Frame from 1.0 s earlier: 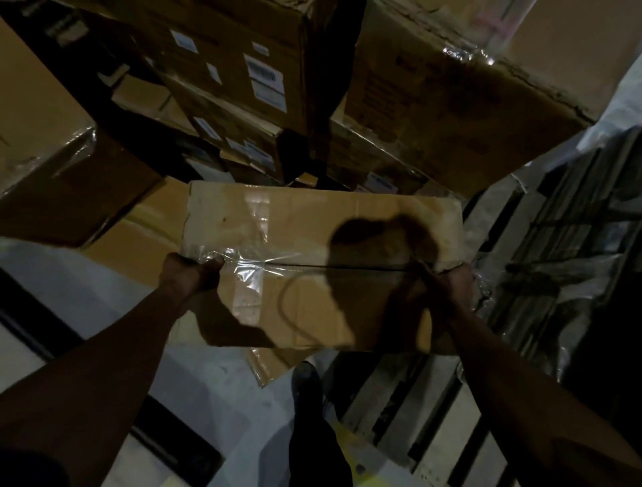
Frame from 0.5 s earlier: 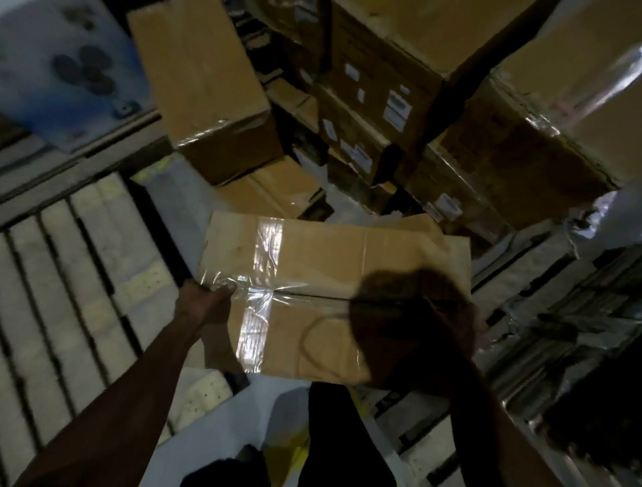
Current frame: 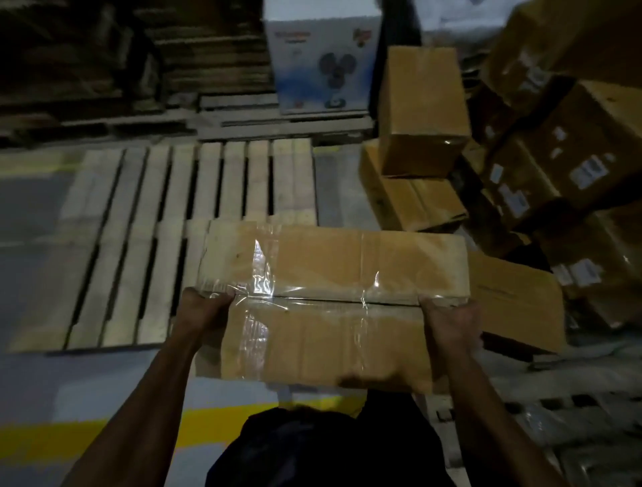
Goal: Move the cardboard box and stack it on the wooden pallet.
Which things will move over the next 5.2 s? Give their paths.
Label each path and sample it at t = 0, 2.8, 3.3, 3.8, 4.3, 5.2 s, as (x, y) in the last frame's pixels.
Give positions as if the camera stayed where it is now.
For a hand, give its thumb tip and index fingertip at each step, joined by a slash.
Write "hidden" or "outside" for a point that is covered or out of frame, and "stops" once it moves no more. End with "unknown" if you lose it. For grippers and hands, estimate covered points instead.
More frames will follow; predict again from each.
worn taped cardboard box with pale patches: (331, 303) (47, 291) (35, 260) (35, 184) (77, 163) (65, 160)
left hand: (233, 295)/(221, 302) (7, 275)/(2, 265) outside outside (31, 163)/(31, 170) (21, 210)/(19, 195)

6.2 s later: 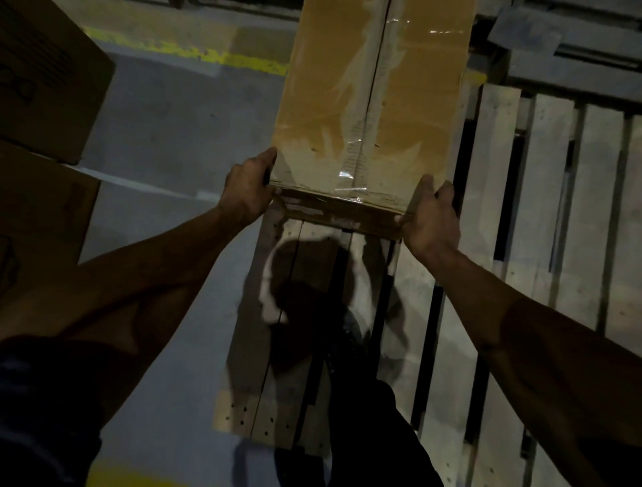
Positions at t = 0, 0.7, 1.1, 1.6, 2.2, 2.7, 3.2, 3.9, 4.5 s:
worn taped cardboard box with pale patches: (371, 110) (363, 104) (361, 107) (359, 108) stops
left hand: (278, 190)/(273, 158) (266, 178)/(264, 145) (262, 182)/(261, 148) (257, 180)/(255, 143) (268, 327)/(243, 300) unknown
right hand: (399, 217)/(429, 176) (388, 209)/(419, 165) (389, 212)/(418, 168) (390, 211)/(418, 168) (458, 379)/(496, 335) unknown

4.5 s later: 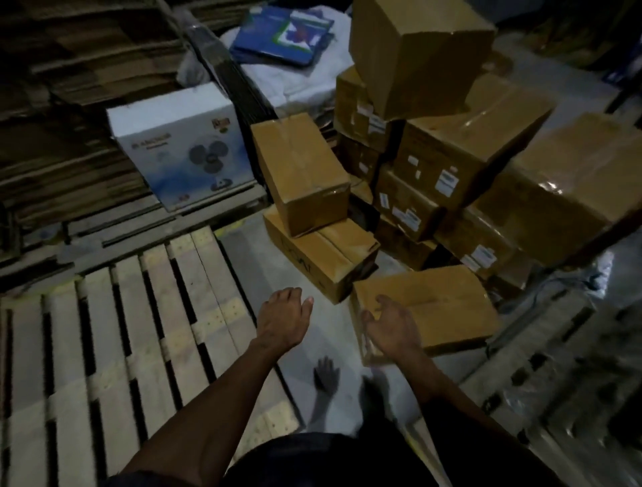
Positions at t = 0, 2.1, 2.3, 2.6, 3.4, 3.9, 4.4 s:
cardboard box with torn seam: (301, 173) hidden (299, 172) (302, 173) (261, 249) (52, 449) outside

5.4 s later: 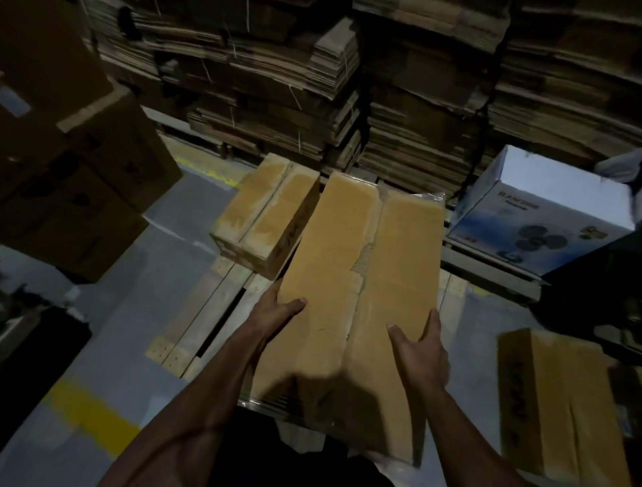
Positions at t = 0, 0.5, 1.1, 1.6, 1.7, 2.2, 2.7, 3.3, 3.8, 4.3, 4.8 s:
cardboard box with torn seam: (356, 306) (334, 258) (323, 253) (328, 240) stops
left hand: (305, 299)/(292, 283) (283, 223)/(273, 214) (290, 240)/(282, 230) (294, 235)/(283, 224) (296, 232)/(290, 224) (290, 251)/(281, 232) (267, 273)/(274, 244) (269, 265)/(274, 246) stops
right hand: (395, 321)/(440, 310) (344, 243)/(386, 243) (337, 247)/(363, 243) (334, 245)/(357, 241) (335, 244)/(358, 240) (330, 255)/(355, 252) (324, 271)/(344, 274) (329, 266)/(346, 267) stops

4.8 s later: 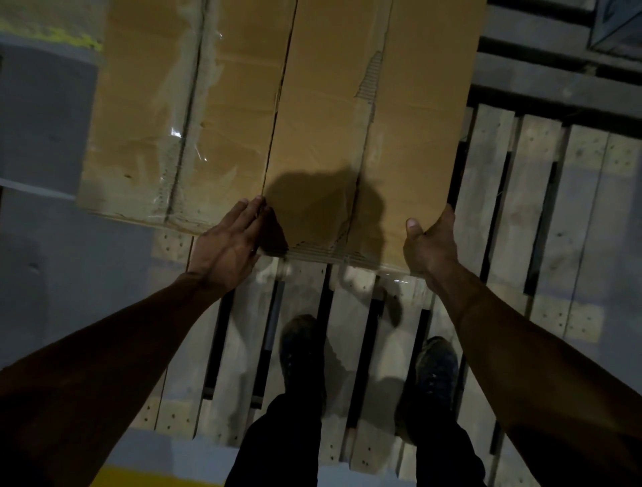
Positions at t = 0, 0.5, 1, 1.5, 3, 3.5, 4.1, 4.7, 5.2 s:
left hand: (258, 255)/(263, 207) (271, 276)/(265, 224) (264, 446)/(253, 395) outside unknown
right hand: (414, 220)/(447, 205) (411, 302)/(435, 287) outside/(422, 446) outside unknown

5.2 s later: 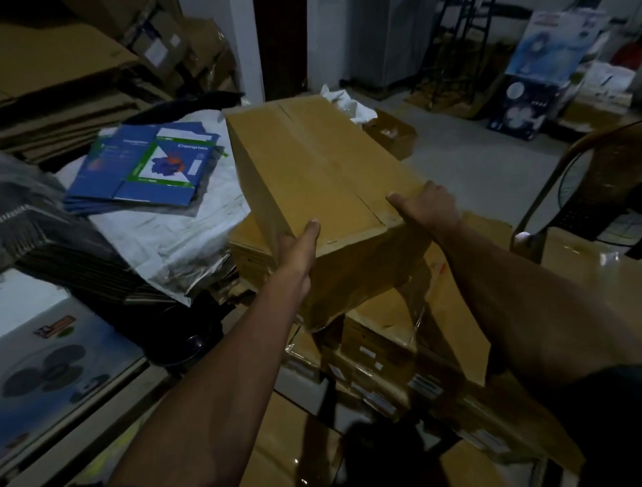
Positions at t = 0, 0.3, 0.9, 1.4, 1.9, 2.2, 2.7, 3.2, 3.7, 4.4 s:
plain taped cardboard box: (326, 201) (329, 204) (380, 261) (388, 275) (387, 272) (384, 276) (354, 386) outside outside hidden
left hand: (314, 215)/(287, 233) (312, 225)/(286, 235) (331, 335)/(317, 318) (346, 344)/(323, 306) (371, 269)/(326, 229) (359, 301)/(314, 252) outside unknown
right hand: (388, 190)/(428, 188) (390, 199)/(433, 196) (468, 336)/(535, 331) (489, 372)/(557, 355) (445, 279)/(478, 250) (443, 300)/(479, 262) outside/(550, 453) outside unknown

